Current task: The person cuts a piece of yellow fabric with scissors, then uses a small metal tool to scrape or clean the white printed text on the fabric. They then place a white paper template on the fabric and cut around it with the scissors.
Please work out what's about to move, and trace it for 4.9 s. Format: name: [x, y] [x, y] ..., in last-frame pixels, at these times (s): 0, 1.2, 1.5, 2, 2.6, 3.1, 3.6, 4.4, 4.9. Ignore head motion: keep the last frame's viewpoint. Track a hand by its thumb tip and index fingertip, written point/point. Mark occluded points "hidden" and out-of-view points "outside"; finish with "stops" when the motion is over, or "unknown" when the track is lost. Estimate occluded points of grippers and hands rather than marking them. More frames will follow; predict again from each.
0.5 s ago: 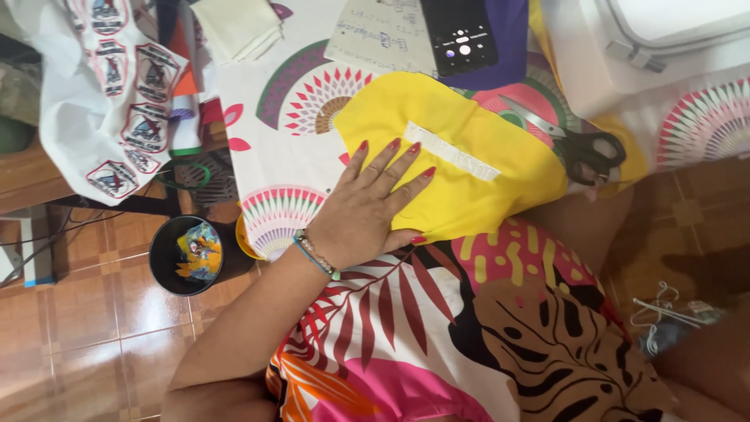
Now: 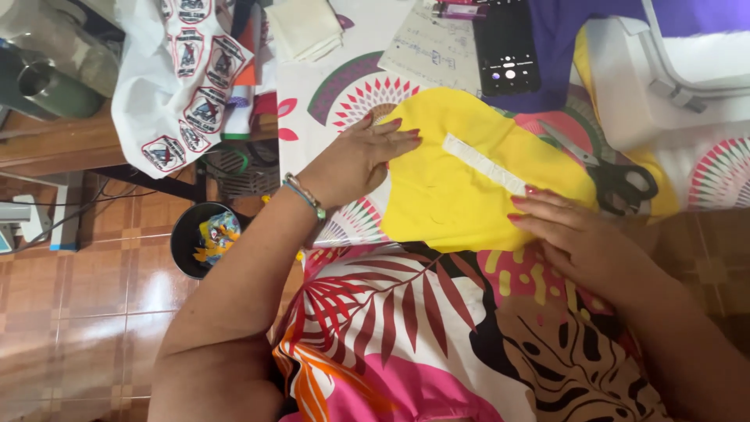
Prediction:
yellow fabric piece with white lettering: [478, 170] [466, 169] [472, 168] [472, 188] [366, 171] [380, 169] [380, 161] stops
left hand: [381, 162]/[419, 141] [166, 217]/[157, 202] [380, 227]/[406, 165] [396, 215]/[416, 212] [337, 123]/[317, 144] [306, 153]/[300, 122] [378, 205]/[352, 145] [354, 214]/[351, 174] [385, 211]/[358, 140]
right hand: [541, 238]/[509, 219] [549, 225]/[540, 208] [556, 217]/[547, 207] [549, 218]/[543, 214] [455, 178]/[440, 154] [466, 153]/[477, 122] [440, 171]/[424, 148] [445, 177]/[430, 151] [413, 211]/[402, 139]

